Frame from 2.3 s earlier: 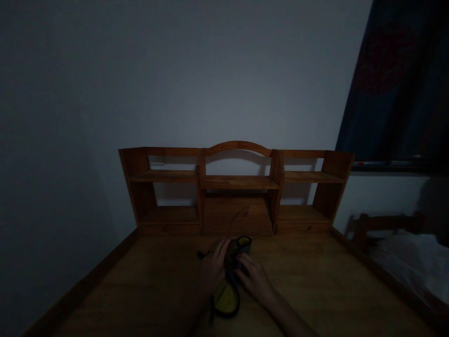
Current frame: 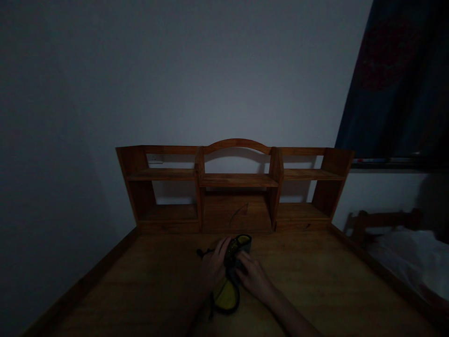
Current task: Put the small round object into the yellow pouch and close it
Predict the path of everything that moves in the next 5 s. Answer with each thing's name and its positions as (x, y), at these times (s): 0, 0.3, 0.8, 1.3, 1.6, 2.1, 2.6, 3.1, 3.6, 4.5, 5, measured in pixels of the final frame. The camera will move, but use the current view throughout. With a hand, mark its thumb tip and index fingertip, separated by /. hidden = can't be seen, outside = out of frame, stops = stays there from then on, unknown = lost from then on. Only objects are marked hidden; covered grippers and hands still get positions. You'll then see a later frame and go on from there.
left hand: (222, 260)/(231, 239) (224, 259)/(231, 238) (225, 259)/(230, 238) (224, 257)/(231, 236) (228, 258)/(234, 240) (228, 257)/(232, 238) (222, 259)/(232, 237) (228, 258)/(224, 232) (225, 243)/(235, 248) (235, 256)/(231, 240) (235, 266)/(230, 237)
right hand: (239, 271)/(230, 259) (239, 271)/(230, 259) (239, 270)/(230, 259) (240, 268)/(232, 258) (233, 269)/(232, 258) (234, 270)/(235, 261) (238, 262)/(233, 254) (239, 257)/(236, 252) stops

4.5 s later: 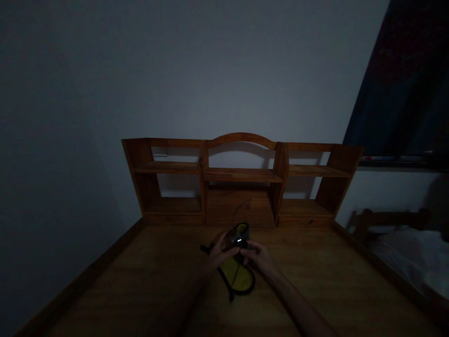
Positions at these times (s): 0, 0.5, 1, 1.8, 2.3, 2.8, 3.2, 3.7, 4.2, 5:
left hand: (237, 249)/(233, 233) (238, 258)/(233, 230) (238, 257)/(233, 229) (232, 238)/(232, 235) (232, 240)/(232, 235) (232, 240)/(231, 235) (233, 240)/(232, 235) (234, 243)/(231, 234) (233, 254)/(235, 231) (231, 252)/(236, 232)
right hand: (242, 250)/(240, 246) (242, 251)/(240, 246) (243, 250)/(239, 246) (242, 249)/(240, 245) (248, 245)/(242, 244) (246, 248)/(241, 244) (243, 250)/(243, 242) (241, 253)/(242, 246) (241, 255)/(240, 249) (237, 260)/(234, 251)

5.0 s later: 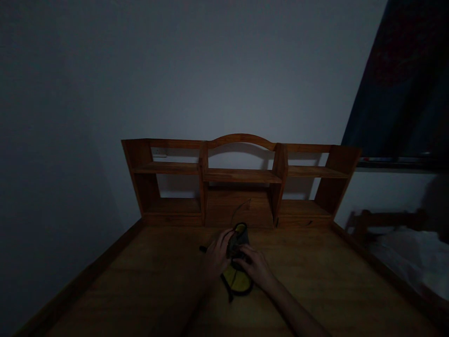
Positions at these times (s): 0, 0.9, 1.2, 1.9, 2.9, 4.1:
right hand: (236, 261)/(233, 252) (238, 254)/(235, 248) (238, 257)/(246, 252) (239, 258)/(233, 241) (235, 258)/(234, 252) (242, 258)/(233, 251)

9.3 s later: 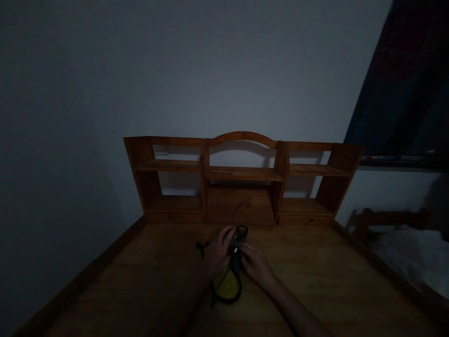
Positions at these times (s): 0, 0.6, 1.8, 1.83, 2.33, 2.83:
right hand: (244, 256)/(233, 250) (241, 258)/(234, 245) (240, 256)/(234, 241) (240, 256)/(234, 242) (239, 257)/(236, 251) (246, 247)/(242, 243)

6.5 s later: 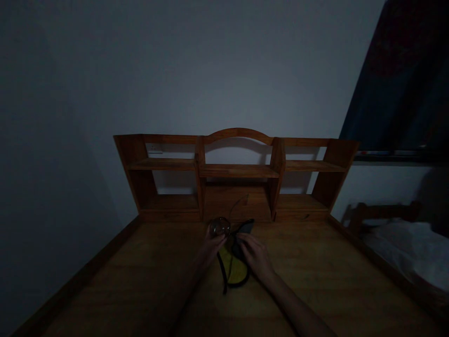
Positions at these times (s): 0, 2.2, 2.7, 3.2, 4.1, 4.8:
round-lens thin-framed eyeglasses: (220, 228) (224, 235) (224, 236) (225, 237) (225, 237) hidden
left hand: (224, 236)/(217, 221) (226, 232)/(227, 226) unknown
right hand: (243, 244)/(236, 237) (239, 255)/(228, 238) (236, 259)/(226, 239) stops

